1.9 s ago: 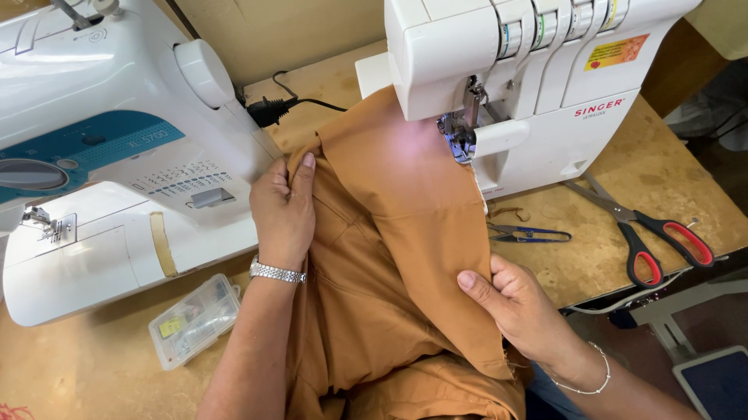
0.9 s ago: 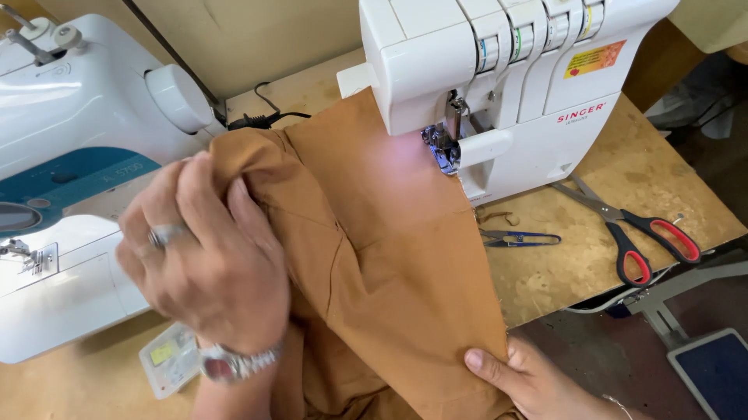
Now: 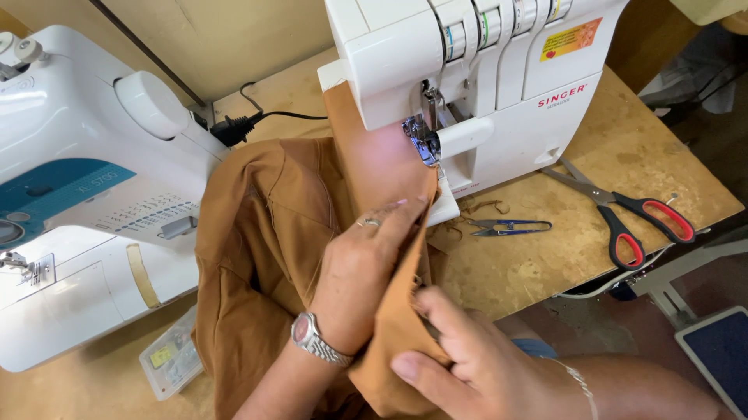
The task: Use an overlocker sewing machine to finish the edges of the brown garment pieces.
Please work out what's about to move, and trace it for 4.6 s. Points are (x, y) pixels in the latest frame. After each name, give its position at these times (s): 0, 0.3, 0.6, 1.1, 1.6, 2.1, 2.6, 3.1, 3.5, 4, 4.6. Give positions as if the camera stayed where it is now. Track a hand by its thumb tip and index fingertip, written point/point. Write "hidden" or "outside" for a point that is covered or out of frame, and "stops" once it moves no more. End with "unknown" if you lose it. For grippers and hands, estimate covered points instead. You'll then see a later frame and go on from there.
brown fabric garment: (304, 257) (327, 251) (323, 255) (321, 256) (318, 250) (316, 250) (314, 243) (304, 238) (294, 233) (321, 246) (316, 248)
left hand: (412, 244)/(419, 202) (465, 282)/(422, 222) (485, 312)/(418, 217) (477, 291)/(410, 200) (469, 269)/(402, 183) (461, 247)/(397, 169) (453, 226)/(392, 154) (416, 186)/(389, 140) (402, 165)/(382, 124) (444, 235)/(416, 188) (428, 213)/(407, 168)
right hand: (402, 358)/(399, 321) (477, 375)/(448, 367) (468, 371)/(469, 380) (477, 352)/(480, 366) (478, 334)/(466, 338) (477, 318)/(479, 332) (473, 314)/(466, 321) (470, 306)/(454, 304) (468, 302)/(449, 295) (451, 317)/(445, 322) (460, 297)/(450, 307)

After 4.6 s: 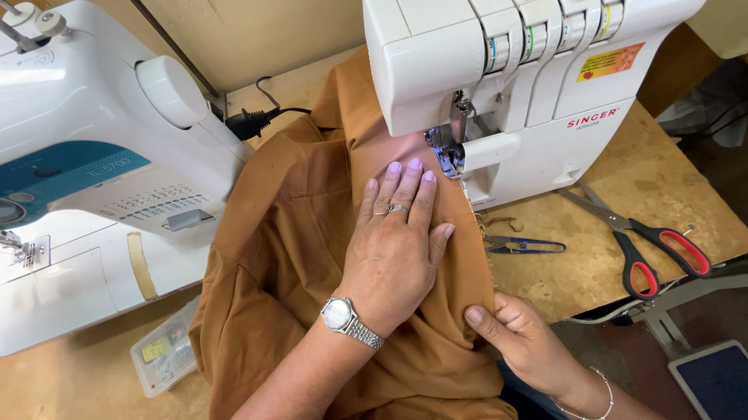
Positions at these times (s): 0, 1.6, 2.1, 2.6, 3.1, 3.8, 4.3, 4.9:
brown fabric garment: (327, 251) (346, 291) (233, 309) (289, 288) (308, 274) (302, 271) (296, 263) (283, 255)
left hand: (447, 224)/(429, 175) (303, 379)/(301, 400) unknown
right hand: (472, 313)/(459, 322) (438, 344)/(422, 330) (554, 341)/(533, 332) (480, 400)/(458, 378) (480, 381)/(466, 384) (479, 361)/(456, 359) (479, 367)/(459, 343) (477, 364)/(454, 349)

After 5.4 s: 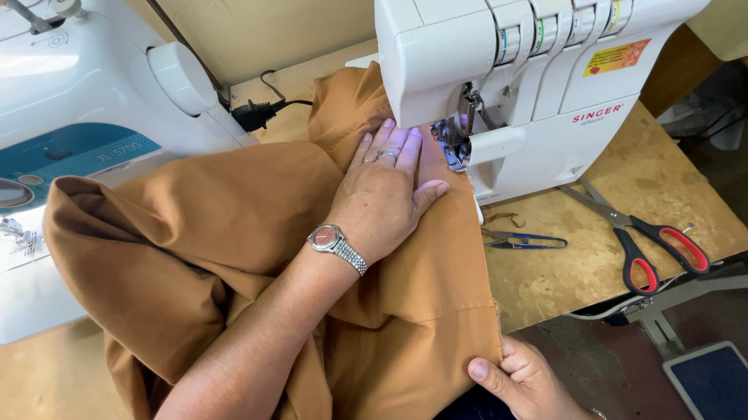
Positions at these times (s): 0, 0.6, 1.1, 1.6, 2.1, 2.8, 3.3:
brown fabric garment: (275, 239) (272, 229) (270, 223) (267, 214) (305, 246) (301, 241) (289, 234)
left hand: (444, 181)/(418, 132) (435, 159)/(410, 126) (428, 140)/(400, 93) (415, 126)/(392, 88) (479, 281)/(427, 184) (465, 243)/(421, 158) (454, 222)/(412, 142)
right hand: (474, 365)/(448, 349) (481, 361)/(461, 351) (493, 347)/(469, 325) (488, 346)/(474, 314) (487, 337)/(468, 312) (494, 341)/(474, 323) (493, 330)/(470, 294)

